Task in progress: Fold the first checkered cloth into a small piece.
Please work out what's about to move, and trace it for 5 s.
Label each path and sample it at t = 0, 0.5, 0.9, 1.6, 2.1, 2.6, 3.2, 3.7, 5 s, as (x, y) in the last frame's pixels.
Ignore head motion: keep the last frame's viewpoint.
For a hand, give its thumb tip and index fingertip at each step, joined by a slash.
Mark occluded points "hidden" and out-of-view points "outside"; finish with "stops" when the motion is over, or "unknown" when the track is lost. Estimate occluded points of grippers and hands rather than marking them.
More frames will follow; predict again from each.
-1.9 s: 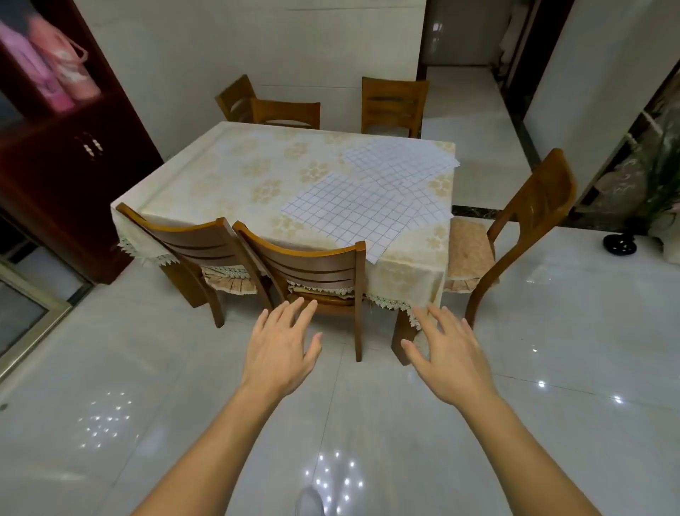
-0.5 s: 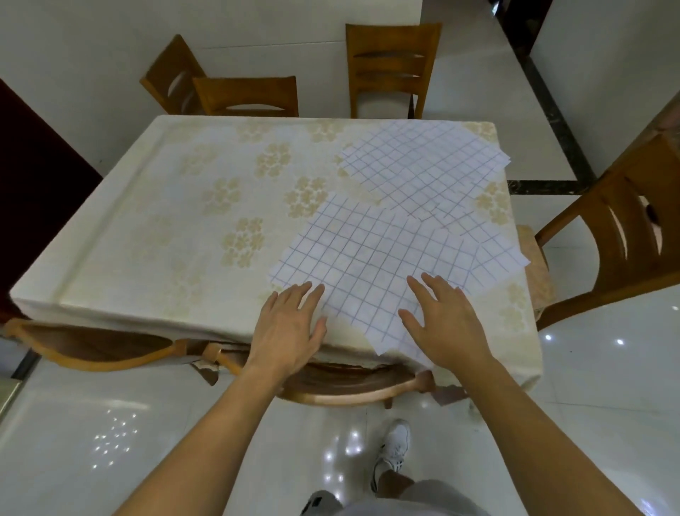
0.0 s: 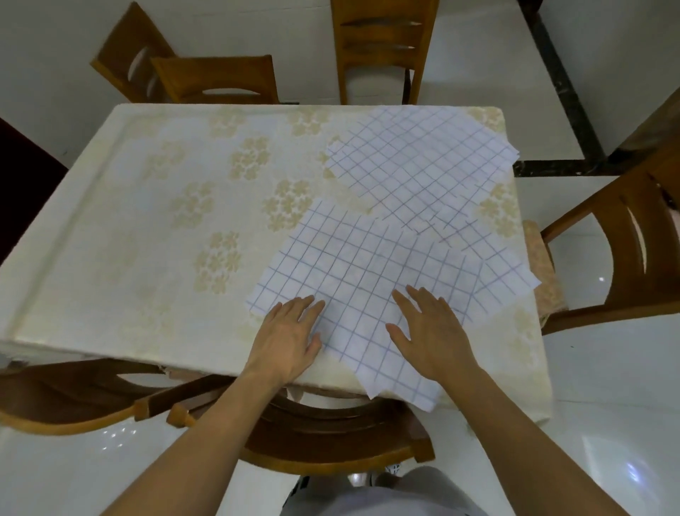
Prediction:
white checkered cloth: (364, 293) (366, 288) (367, 291) (362, 293) (350, 305) (350, 328) (358, 305) (352, 297) (350, 299)
left hand: (317, 336)/(317, 308) (305, 346)/(324, 318) (303, 349)/(320, 324) (299, 343)/(314, 329) (290, 364)/(305, 353) (272, 422)/(301, 381) (293, 289)/(300, 283) (299, 257)/(302, 242) (303, 298)/(298, 274)
right hand: (389, 323)/(396, 288) (355, 356)/(362, 327) (333, 372)/(346, 332) (350, 378)/(347, 337) (389, 395)/(366, 346) (416, 403)/(390, 366) (401, 279)/(389, 259) (403, 259)/(406, 247) (396, 292)/(411, 263)

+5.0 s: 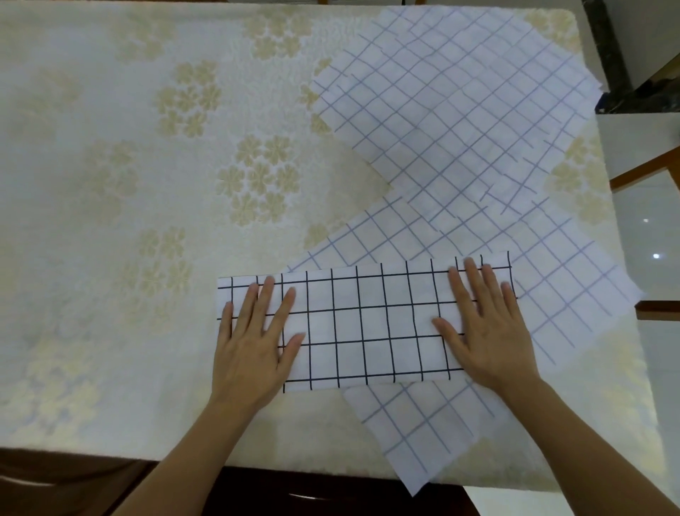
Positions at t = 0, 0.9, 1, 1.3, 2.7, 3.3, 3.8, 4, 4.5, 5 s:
white checkered cloth: (367, 327) (367, 327) (367, 327) (367, 327) (363, 332) (368, 337) (331, 335) (306, 332) (211, 320) (196, 313)
left hand: (297, 335)/(286, 294) (293, 324)/(279, 283) (296, 323)/(284, 280) (410, 322)/(426, 280) (500, 300)/(509, 304) (487, 293)/(501, 303) (381, 294)/(433, 304) (341, 305)/(388, 305) (228, 275)/(256, 274) (116, 278)/(146, 275)
right hand: (441, 320)/(460, 272) (446, 314)/(469, 268) (451, 316)/(475, 268) (488, 339)/(513, 299) (520, 338)/(525, 326) (503, 334)/(507, 319) (405, 384)/(423, 340) (354, 385)/(375, 335) (223, 370)/(233, 315) (92, 410)/(110, 342)

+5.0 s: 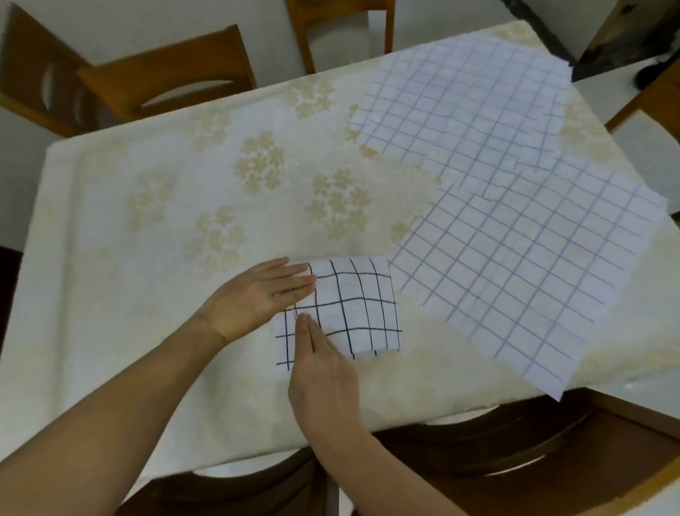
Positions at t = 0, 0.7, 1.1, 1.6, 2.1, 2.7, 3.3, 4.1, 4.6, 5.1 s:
white checkered cloth: (337, 311) (334, 315) (329, 315) (330, 317) (330, 319) (330, 319) (334, 321) (327, 329) (376, 312) (411, 299)
left hand: (280, 295)/(312, 281) (269, 313)/(286, 308) (300, 303)/(310, 282) (321, 322)/(312, 286) (331, 333)/(314, 293) (334, 329)/(313, 290) (360, 328)/(384, 303) (369, 296)/(379, 298) (381, 274)/(420, 271) (404, 264)/(439, 250)
right hand: (302, 394)/(300, 338) (259, 388)/(270, 344) (314, 338)/(315, 310) (337, 316)/(355, 275) (341, 317)/(366, 274) (349, 316)/(375, 273) (396, 340)/(413, 317) (381, 321)/(387, 313) (433, 303)/(439, 290) (470, 290)/(464, 262)

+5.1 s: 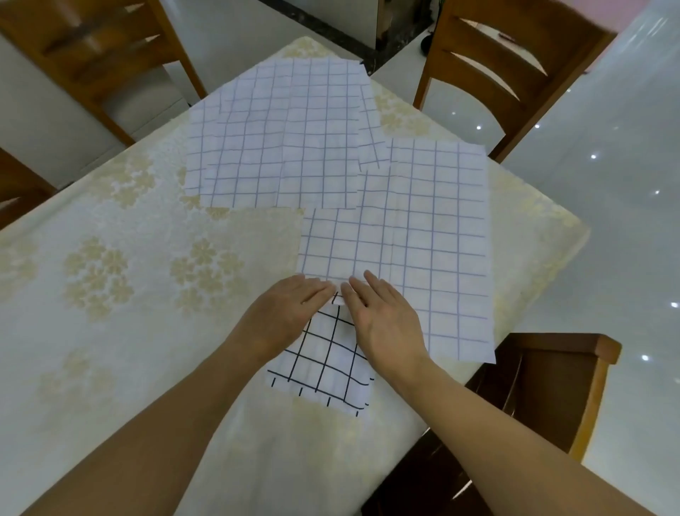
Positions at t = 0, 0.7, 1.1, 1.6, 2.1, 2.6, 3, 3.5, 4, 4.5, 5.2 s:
white checkered cloth: (324, 349) (311, 383) (319, 376) (306, 387) (299, 395) (289, 395) (293, 400) (293, 402) stops
left hand: (302, 314)/(327, 286) (284, 349)/(312, 322) (293, 343)/(321, 326) (275, 373)/(300, 352) (256, 408)/(281, 387) (245, 422)/(266, 387) (285, 387)/(294, 351) (287, 390)/(289, 347) (285, 385)/(286, 341) (286, 385)/(282, 339) (265, 369)/(248, 360)
right hand: (371, 312)/(354, 286) (346, 385)/(351, 317) (351, 378)/(343, 325) (344, 390)/(322, 355) (309, 444)/(299, 401) (271, 461)/(278, 409) (276, 419)/(304, 367) (276, 437)/(311, 372) (274, 421)/(307, 367) (281, 425)/(312, 369) (327, 413)/(341, 427)

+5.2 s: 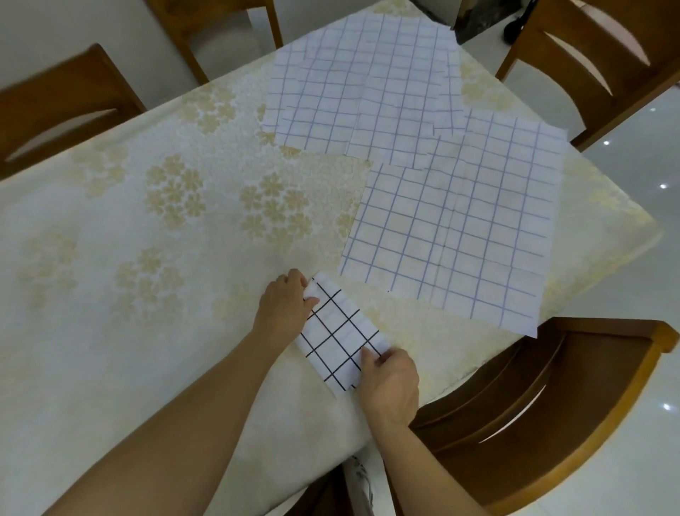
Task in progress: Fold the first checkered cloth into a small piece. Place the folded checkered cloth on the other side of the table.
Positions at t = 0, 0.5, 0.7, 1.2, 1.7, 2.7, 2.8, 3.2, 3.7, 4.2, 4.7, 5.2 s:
white checkered cloth: (340, 334) (354, 326) (368, 314) (373, 373) outside outside outside outside hidden hidden hidden outside
left hand: (315, 298)/(301, 288) (317, 303)/(306, 298) (320, 307)/(323, 304) (309, 417)/(335, 431) outside unknown
right hand: (367, 347)/(378, 361) (401, 322)/(405, 330) (405, 289)/(410, 289) (386, 296)/(399, 321) outside outside outside outside outside unknown

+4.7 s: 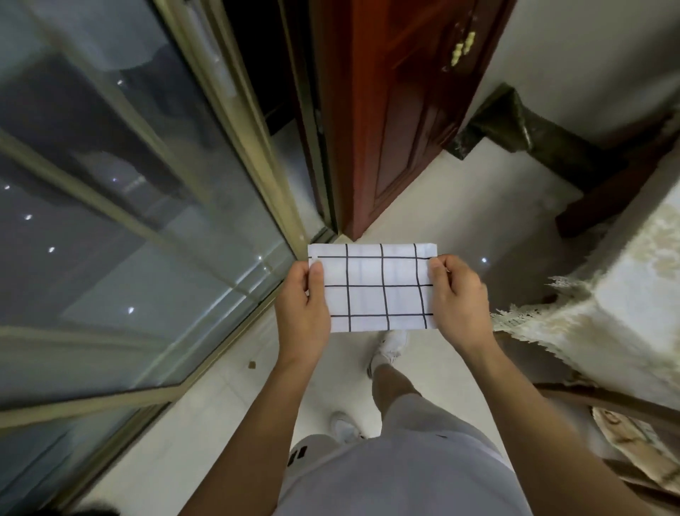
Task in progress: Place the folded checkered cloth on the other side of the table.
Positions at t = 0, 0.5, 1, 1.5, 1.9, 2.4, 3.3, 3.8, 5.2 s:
white checkered cloth: (374, 287) (514, 161) (590, 96) (664, 19) outside outside outside outside outside
left hand: (319, 263)/(328, 283) (487, 112)/(482, 127) (579, 39)/(568, 51) outside outside outside outside outside outside
right hand: (438, 262)/(432, 283) (591, 149)/(574, 173) (660, 95)/(639, 108) outside outside outside outside outside outside

